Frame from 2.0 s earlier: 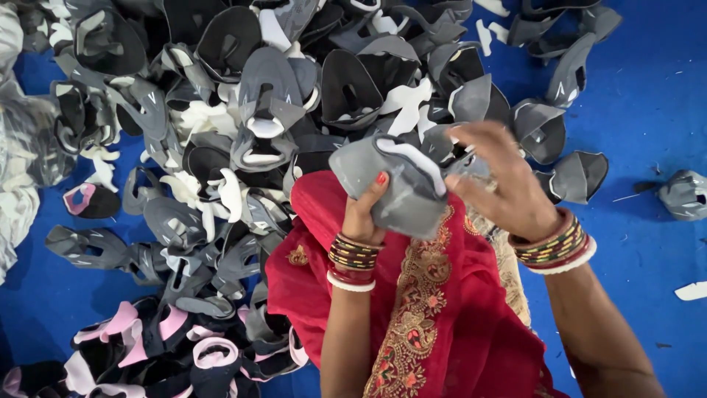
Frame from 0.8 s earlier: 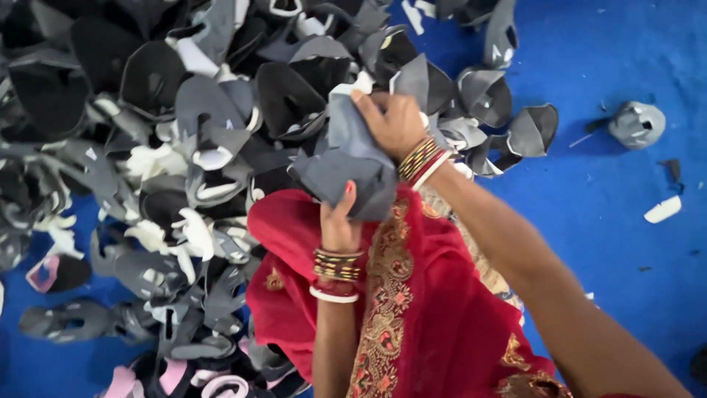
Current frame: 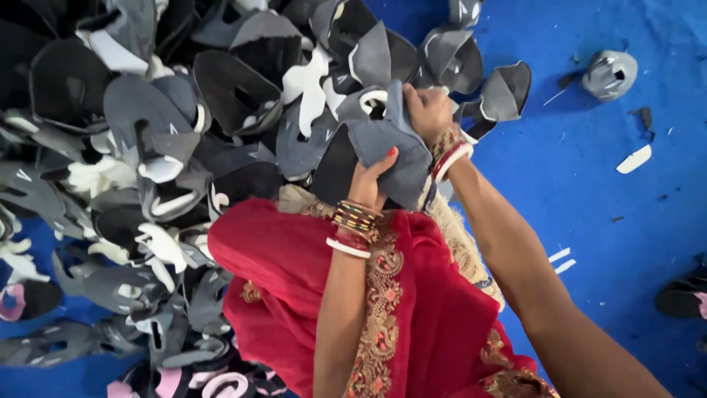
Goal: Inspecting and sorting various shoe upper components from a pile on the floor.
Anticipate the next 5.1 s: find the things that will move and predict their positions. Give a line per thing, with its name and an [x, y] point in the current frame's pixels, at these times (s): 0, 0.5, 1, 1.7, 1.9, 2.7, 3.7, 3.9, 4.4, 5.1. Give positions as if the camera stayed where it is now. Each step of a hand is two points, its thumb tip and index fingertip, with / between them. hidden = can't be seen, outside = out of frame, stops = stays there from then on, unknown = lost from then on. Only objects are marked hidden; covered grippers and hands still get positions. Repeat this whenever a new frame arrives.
grey shoe upper with white padding: [378, 149] [375, 157] [385, 155] [395, 220] [406, 208] [400, 159] [374, 183] [372, 168] [375, 175] hidden
left hand: [391, 154]/[389, 140] [410, 180]/[404, 154] [409, 213]/[393, 175] [370, 219]/[391, 197] [408, 212]/[394, 189] [382, 226]/[385, 188] [413, 201]/[409, 191] [403, 188]/[397, 175] [397, 198]/[394, 180] [263, 260]/[280, 236]
right hand: [404, 87]/[408, 100] [413, 94]/[418, 107] [463, 119]/[440, 128] [390, 238]/[396, 201] [412, 198]/[420, 185] [471, 167]/[445, 165] [431, 185]/[433, 176] [432, 169]/[431, 164] [448, 165]/[437, 139] [341, 48]/[319, 54]

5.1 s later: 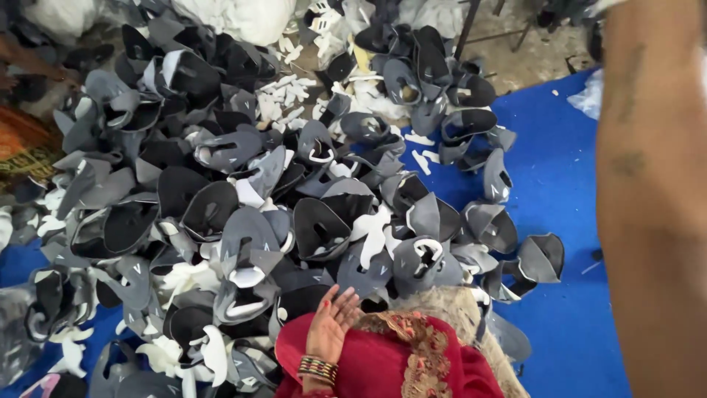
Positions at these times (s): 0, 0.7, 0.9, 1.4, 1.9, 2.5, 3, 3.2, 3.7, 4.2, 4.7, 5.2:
grey shoe upper with white padding: [250, 243] [250, 243] [250, 243] [232, 215] [241, 217] [309, 274] [301, 270] [333, 245] [370, 251] [417, 250] [411, 243] [414, 245]
left hand: [327, 299]/[342, 285] [337, 300]/[346, 287] [339, 293]/[351, 279] [284, 302]/[292, 285] [291, 302]/[297, 285] [322, 281]/[327, 264] [354, 276]/[352, 256] [344, 273]/[340, 256] [362, 270]/[366, 259] [418, 249]/[424, 252] [441, 277]/[438, 261] [448, 297]/[429, 261]
right hand: [418, 129]/[406, 134] [330, 199]/[329, 201] [318, 234]/[322, 239] [263, 265]/[249, 266] [273, 248]/[265, 242] [351, 292]/[344, 249] [351, 269]/[345, 261] [381, 194]/[379, 196] [382, 224]/[395, 229] [443, 222]/[451, 232] [446, 219]/[460, 233] [467, 236]/[465, 258]

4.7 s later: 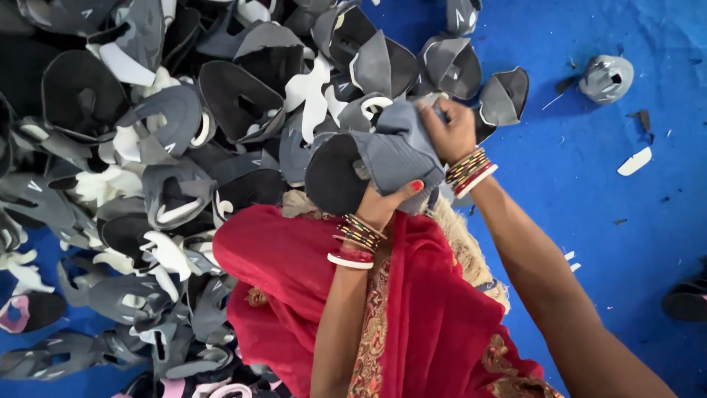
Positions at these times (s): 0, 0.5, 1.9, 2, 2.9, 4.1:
grey shoe upper with white padding: [376, 160] [379, 159] [413, 183] [413, 182] [382, 235] [397, 159]
left hand: [415, 186]/[410, 162] [423, 209]/[400, 166] [412, 176]/[395, 159] [410, 175]/[394, 160] [417, 246]/[420, 219] [414, 172]/[402, 155]
right hand: [421, 107]/[438, 123] [446, 123]/[442, 148] [435, 145]/[429, 141] [432, 146]/[424, 143] [418, 241]/[411, 195] [446, 148]/[442, 150]

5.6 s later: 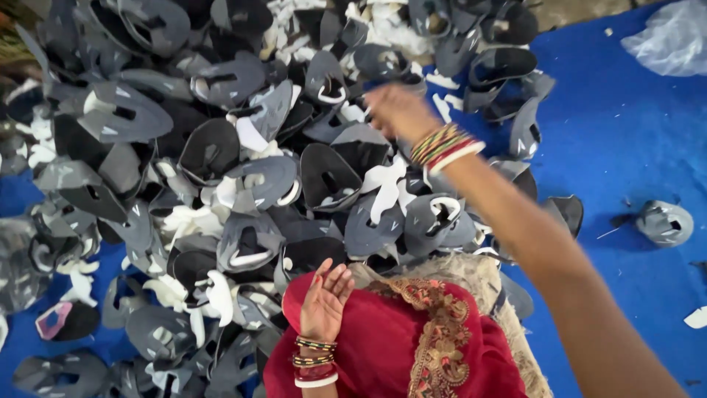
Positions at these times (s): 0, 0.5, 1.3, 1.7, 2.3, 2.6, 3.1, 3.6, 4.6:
grey shoe upper with white padding: [260, 184] [260, 184] [251, 164] [276, 201] [329, 233] [319, 233] [339, 224] [371, 223] [430, 215]
left hand: [316, 279]/[329, 262] [315, 265]/[331, 250] [312, 261]/[324, 250] [300, 255]/[311, 236] [294, 241]/[314, 218] [334, 254]/[345, 232] [353, 232]/[350, 217] [370, 243]/[367, 225] [445, 227]/[443, 215]
right hand: [371, 100]/[369, 102] [328, 211]/[329, 211] [263, 188]/[243, 165] [301, 176]/[300, 182] [378, 215]/[369, 202] [340, 294]/[329, 269] [385, 205]/[379, 199] [383, 176]/[392, 190] [464, 172]/[466, 185]

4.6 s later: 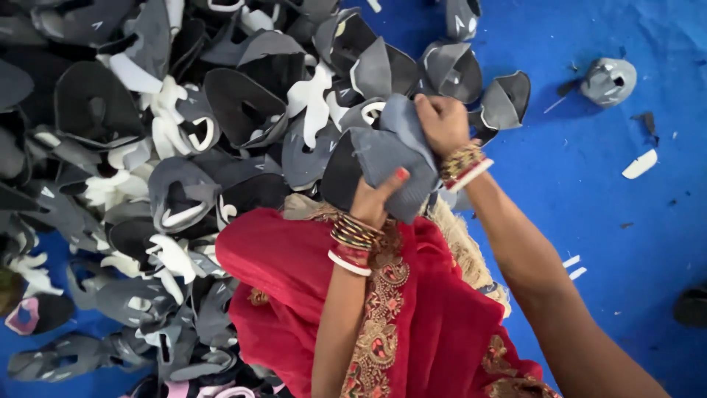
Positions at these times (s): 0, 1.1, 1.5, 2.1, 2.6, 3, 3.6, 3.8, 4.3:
grey shoe upper with white padding: [384, 158] [380, 169] [409, 168] [402, 144] [359, 192] [365, 200] [382, 150] [383, 145] [371, 171]
left hand: [402, 175]/[399, 157] [380, 193]/[377, 155] [405, 176]/[399, 161] [402, 204]/[390, 165] [387, 267]/[391, 246] [406, 216]/[401, 201] [416, 169]/[403, 153] [416, 166]/[404, 150] [386, 181]/[395, 170]
right hand: [418, 96]/[422, 111] [412, 183]/[398, 149] [421, 148]/[426, 134] [450, 153]/[440, 145] [406, 206]/[401, 205] [420, 203]/[414, 185] [443, 151]/[438, 147] [442, 141]/[439, 143] [449, 176]/[444, 149]

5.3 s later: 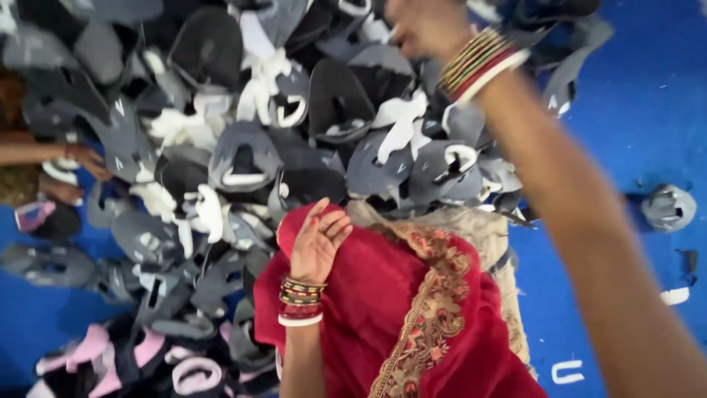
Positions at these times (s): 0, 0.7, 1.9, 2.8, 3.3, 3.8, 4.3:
grey shoe upper with black lining: [308, 189] [291, 180] [351, 209] [483, 192] [474, 183] [465, 189] [522, 164]
left hand: [311, 222]/[325, 202] [300, 207]/[316, 189] [394, 227]/[393, 204] [481, 184]/[476, 185] [491, 188]/[485, 182] [497, 214]/[493, 203] [481, 223]/[480, 221]
right hand: [374, 77]/[373, 74] [283, 180]/[282, 178] [418, 210]/[408, 208] [545, 143]/[546, 166] [514, 141]/[515, 161] [505, 149]/[500, 165] [608, 196]/[616, 163]

